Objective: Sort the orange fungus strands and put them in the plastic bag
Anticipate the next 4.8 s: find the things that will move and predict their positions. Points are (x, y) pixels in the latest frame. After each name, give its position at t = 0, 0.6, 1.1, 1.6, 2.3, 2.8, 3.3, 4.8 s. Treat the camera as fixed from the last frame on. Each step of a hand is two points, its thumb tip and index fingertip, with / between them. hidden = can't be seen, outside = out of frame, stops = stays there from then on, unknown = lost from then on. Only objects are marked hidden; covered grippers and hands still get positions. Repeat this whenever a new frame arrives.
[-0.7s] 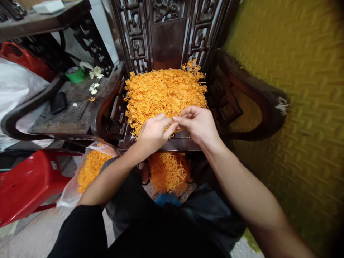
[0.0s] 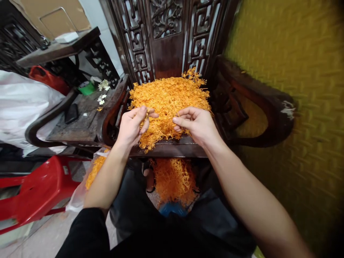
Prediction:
orange fungus sprig with thin stems: (166, 127) (169, 139) (181, 136) (177, 145) (179, 146) (177, 137) (201, 116) (195, 139)
handful of orange fungus tips: hidden hidden hidden (155, 134) (155, 131) (154, 130) (152, 129) (100, 101)
left hand: (148, 106)/(154, 112) (173, 122)/(160, 130) (176, 132)/(167, 141) (164, 121)/(168, 114) (164, 118)/(165, 117) (182, 125)/(171, 130) (168, 124)/(165, 131) (106, 97)/(109, 102)
right hand: (172, 118)/(179, 116) (169, 119)/(170, 119) (187, 103)/(193, 113) (176, 119)/(181, 124) (178, 119)/(181, 125) (179, 114)/(184, 122) (214, 94)/(215, 105) (189, 113)/(199, 121)

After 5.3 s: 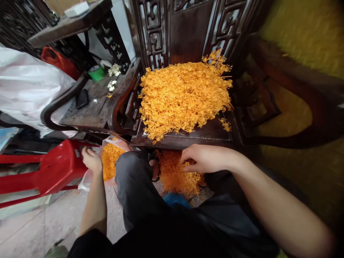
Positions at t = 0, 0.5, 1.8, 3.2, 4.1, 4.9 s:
large branching orange fungus cluster: hidden hidden outside hidden (196, 129) (188, 132)
left hand: (92, 149)/(94, 147) (88, 153)/(86, 143) (171, 125)/(167, 99) (176, 90)/(179, 104) (194, 110)/(187, 113) (190, 103)/(187, 105)
right hand: (184, 169)/(180, 168) (168, 118)/(160, 116) unknown

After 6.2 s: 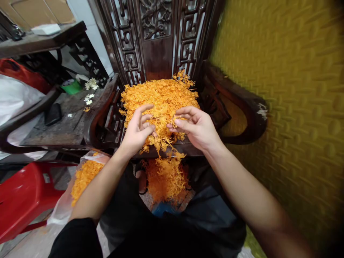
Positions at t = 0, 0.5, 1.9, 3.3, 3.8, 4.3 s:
large branching orange fungus cluster: (164, 139) (158, 141) (147, 133) (159, 145) (159, 143) (148, 132)
handful of orange fungus tips: hidden hidden (187, 137) hidden hidden (200, 114)
left hand: (159, 126)/(153, 110) (164, 123)/(159, 126) (149, 118)/(145, 121) (172, 134)/(165, 140) (164, 119)/(159, 116) (142, 105)/(136, 106)
right hand: (174, 121)/(178, 114) (173, 127)/(181, 123) (185, 133)/(199, 126) (166, 124)/(163, 129) (173, 115)/(167, 115) (193, 113)/(193, 118)

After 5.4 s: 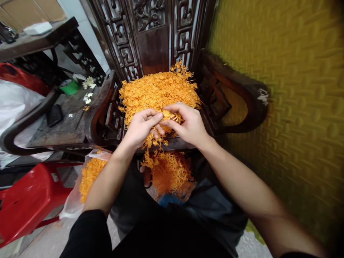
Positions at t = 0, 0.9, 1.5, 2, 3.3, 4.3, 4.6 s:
large branching orange fungus cluster: (157, 138) (160, 138) (164, 135) (164, 132) (151, 121) (156, 130) (145, 121)
handful of orange fungus tips: hidden hidden hidden hidden (187, 113) (176, 128) (173, 133)
left hand: (168, 115)/(162, 119) (163, 115)/(164, 111) (151, 124)/(150, 106) (159, 115)/(154, 102) (147, 98)/(142, 102) (163, 112)/(149, 104) (142, 102)/(130, 97)
right hand: (163, 121)/(164, 112) (173, 106)/(175, 109) (167, 112)/(165, 115) (160, 120)/(165, 127) (179, 105)/(173, 108) (161, 129)/(157, 126) (169, 131)/(169, 134)

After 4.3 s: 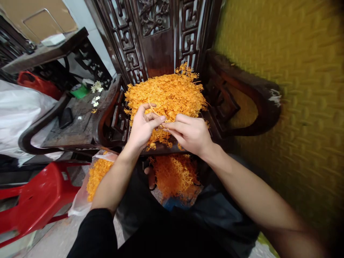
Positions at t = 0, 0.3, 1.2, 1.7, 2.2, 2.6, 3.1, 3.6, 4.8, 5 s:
large branching orange fungus cluster: (160, 133) (149, 123) (185, 121) (215, 113) (164, 128) (170, 131) (172, 140) (171, 144) (160, 141) (167, 143)
left hand: (167, 114)/(153, 107) (146, 105)/(134, 100) (157, 110)/(146, 90) (147, 103)/(144, 102) (163, 109)/(160, 107) (174, 121)/(163, 118) (187, 124)/(172, 116) (177, 111)/(169, 113) (161, 110)/(157, 118) (158, 108)/(154, 118)
right hand: (165, 131)/(161, 128) (173, 134)/(173, 136) (196, 100)/(189, 109) (215, 99)/(210, 103) (176, 124)/(176, 119) (195, 97)/(189, 110) (189, 102)/(182, 111) (176, 119)/(170, 116) unknown

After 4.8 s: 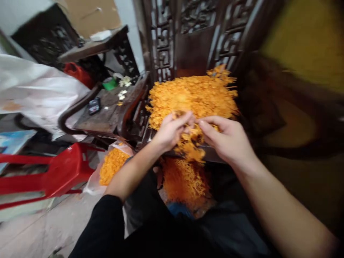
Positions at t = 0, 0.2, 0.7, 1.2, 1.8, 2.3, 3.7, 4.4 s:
large branching orange fungus cluster: (189, 142) (196, 146) (190, 151) (194, 145) (176, 137) (190, 141) (180, 146) (170, 155)
handful of orange fungus tips: hidden hidden hidden hidden (282, 99) (229, 133) (222, 133) (271, 110)
left hand: (199, 110)/(189, 119) (194, 107)/(186, 117) (222, 135)/(199, 135) (220, 128)/(199, 134) (199, 119)/(180, 129) (209, 120)/(201, 125) (209, 137)/(208, 125) (204, 131)/(204, 119)

